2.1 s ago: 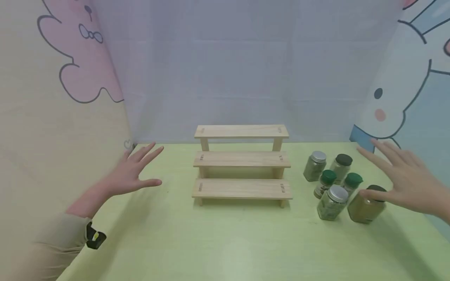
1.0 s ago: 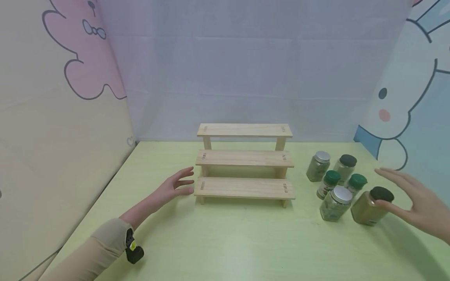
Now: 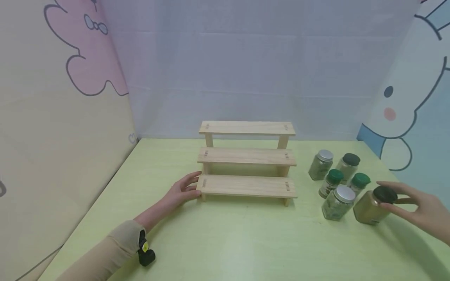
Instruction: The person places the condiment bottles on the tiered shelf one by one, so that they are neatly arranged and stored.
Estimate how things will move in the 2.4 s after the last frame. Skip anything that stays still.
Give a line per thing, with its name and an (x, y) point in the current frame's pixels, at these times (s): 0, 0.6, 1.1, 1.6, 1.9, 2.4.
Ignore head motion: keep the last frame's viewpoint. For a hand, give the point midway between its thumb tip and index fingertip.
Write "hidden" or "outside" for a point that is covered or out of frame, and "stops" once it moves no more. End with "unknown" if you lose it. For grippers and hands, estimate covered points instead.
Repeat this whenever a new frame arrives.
large black-lidded jar of brown spice: (373, 206) (374, 208) (384, 199) (393, 170) (381, 151) (334, 128)
right hand: (377, 195) (380, 196) (388, 186) (395, 152) (386, 135) (336, 115)

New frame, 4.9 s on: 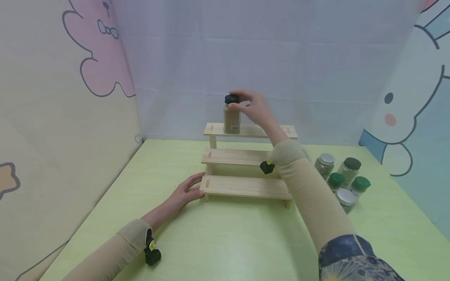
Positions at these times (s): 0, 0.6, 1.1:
right hand: (228, 99) (230, 98) (245, 89)

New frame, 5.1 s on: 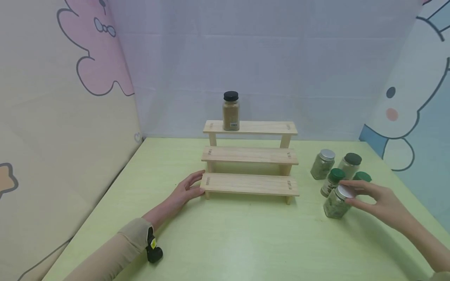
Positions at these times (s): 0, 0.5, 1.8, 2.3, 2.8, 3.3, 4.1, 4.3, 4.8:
silver-lidded jar of green herbs: (339, 202) (338, 202) (336, 180) (331, 156) (317, 134) (296, 116) (273, 104) (270, 105) (266, 112)
right hand: (343, 191) (342, 193) (339, 170) (335, 146) (320, 122) (296, 103) (272, 91) (269, 92) (265, 99)

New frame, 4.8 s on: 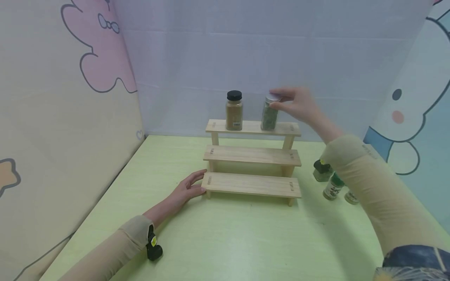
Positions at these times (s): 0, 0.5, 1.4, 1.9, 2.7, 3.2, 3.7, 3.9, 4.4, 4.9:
right hand: (269, 99) (268, 99) (278, 94) (300, 95) (318, 125) (328, 150) (335, 170) (336, 174) (337, 178) (336, 177)

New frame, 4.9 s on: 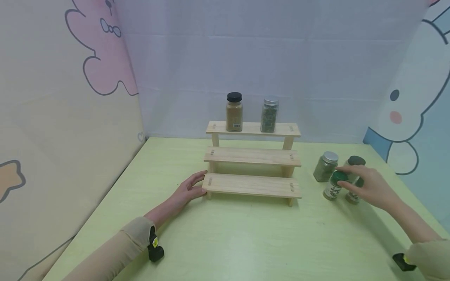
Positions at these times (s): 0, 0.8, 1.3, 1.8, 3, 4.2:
small green-capped spice shaker: (335, 186) (334, 163) (316, 152) (286, 145) (239, 138) (236, 143)
right hand: (336, 177) (336, 156) (319, 142) (286, 137) (237, 128) (233, 132)

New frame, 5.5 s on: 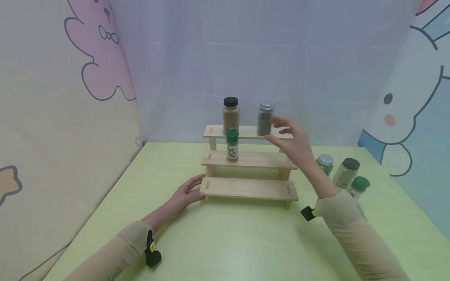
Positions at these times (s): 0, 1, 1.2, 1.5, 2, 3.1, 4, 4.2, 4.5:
small green-capped spice shaker: (358, 188) (358, 188) (358, 188) (358, 188) (358, 188) (351, 183) (325, 159) (314, 155) (298, 147)
right hand: (268, 127) (330, 143) (338, 150) (347, 163) (353, 179) (352, 174) (327, 150) (317, 145) (300, 136)

